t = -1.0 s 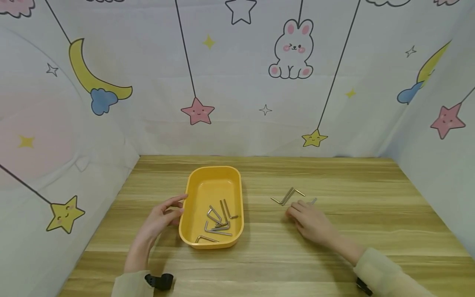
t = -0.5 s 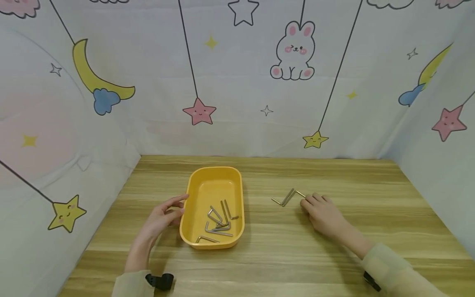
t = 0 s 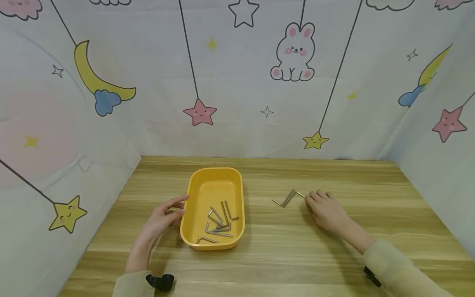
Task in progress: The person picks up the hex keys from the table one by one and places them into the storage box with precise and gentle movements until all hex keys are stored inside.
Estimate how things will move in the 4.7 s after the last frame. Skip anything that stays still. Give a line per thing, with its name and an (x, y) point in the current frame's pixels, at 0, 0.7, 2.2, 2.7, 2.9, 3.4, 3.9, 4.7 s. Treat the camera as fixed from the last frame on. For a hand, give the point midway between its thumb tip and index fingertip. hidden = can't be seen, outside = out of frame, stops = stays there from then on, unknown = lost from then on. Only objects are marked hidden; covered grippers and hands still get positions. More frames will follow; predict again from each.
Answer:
right hand: (306, 203) (307, 204) (308, 204) (302, 204) (300, 205) (295, 204) (281, 199) (263, 196)

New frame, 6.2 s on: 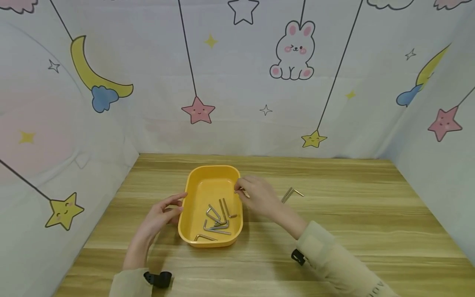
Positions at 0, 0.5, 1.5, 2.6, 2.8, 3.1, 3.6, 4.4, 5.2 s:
small silver hex key: (240, 191) (231, 195) hidden (204, 207) stops
right hand: (233, 190) (223, 193) (211, 200) (222, 190) (224, 190) (226, 190) (234, 192) (247, 197) (258, 199)

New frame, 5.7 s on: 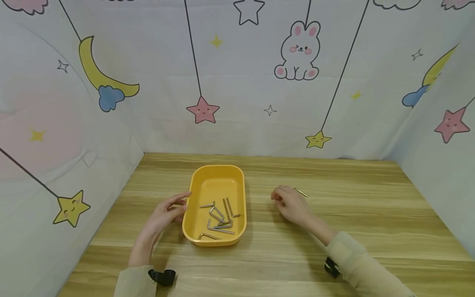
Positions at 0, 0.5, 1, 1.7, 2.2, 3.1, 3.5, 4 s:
long metal hex key: (299, 191) (299, 191) (299, 191) (299, 191) (292, 198) (293, 199) (292, 199) (287, 199)
right hand: (270, 199) (278, 199) (279, 199) (290, 196) stops

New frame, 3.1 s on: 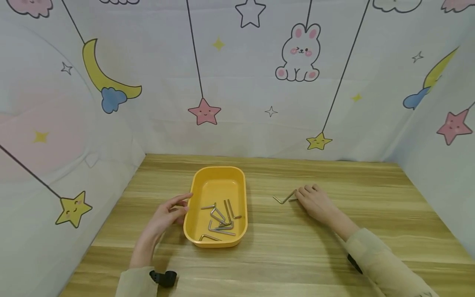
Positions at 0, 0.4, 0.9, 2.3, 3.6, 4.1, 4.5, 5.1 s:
long metal hex key: (295, 200) (293, 199) (288, 199) (263, 189) (241, 184) (235, 186) (231, 188) (227, 194)
right hand: (292, 193) (293, 195) (290, 196) (265, 190) (237, 184) (230, 186) (228, 189) (226, 193)

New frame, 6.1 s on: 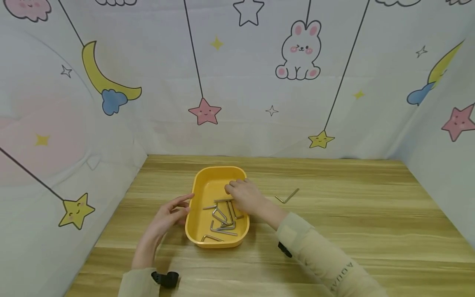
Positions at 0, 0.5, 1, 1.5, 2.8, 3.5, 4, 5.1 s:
long metal hex key: (289, 198) (289, 198) (289, 198) (289, 198) (289, 198) (289, 198) (283, 205) (281, 208)
right hand: (228, 194) (227, 196) (234, 198) (242, 201) (270, 202) (280, 195) (277, 196) (282, 201)

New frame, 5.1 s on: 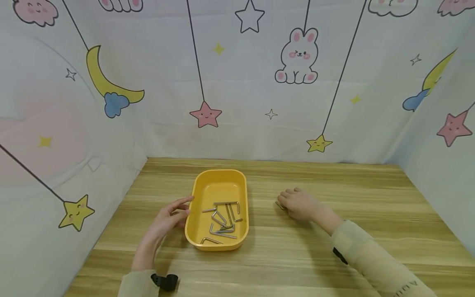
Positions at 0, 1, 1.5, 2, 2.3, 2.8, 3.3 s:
long metal hex key: (281, 205) (270, 197) (266, 190) (258, 182) (248, 180) (232, 180) (227, 189)
right hand: (281, 203) (271, 197) (266, 191) (255, 185) (244, 183) (228, 184) (221, 191)

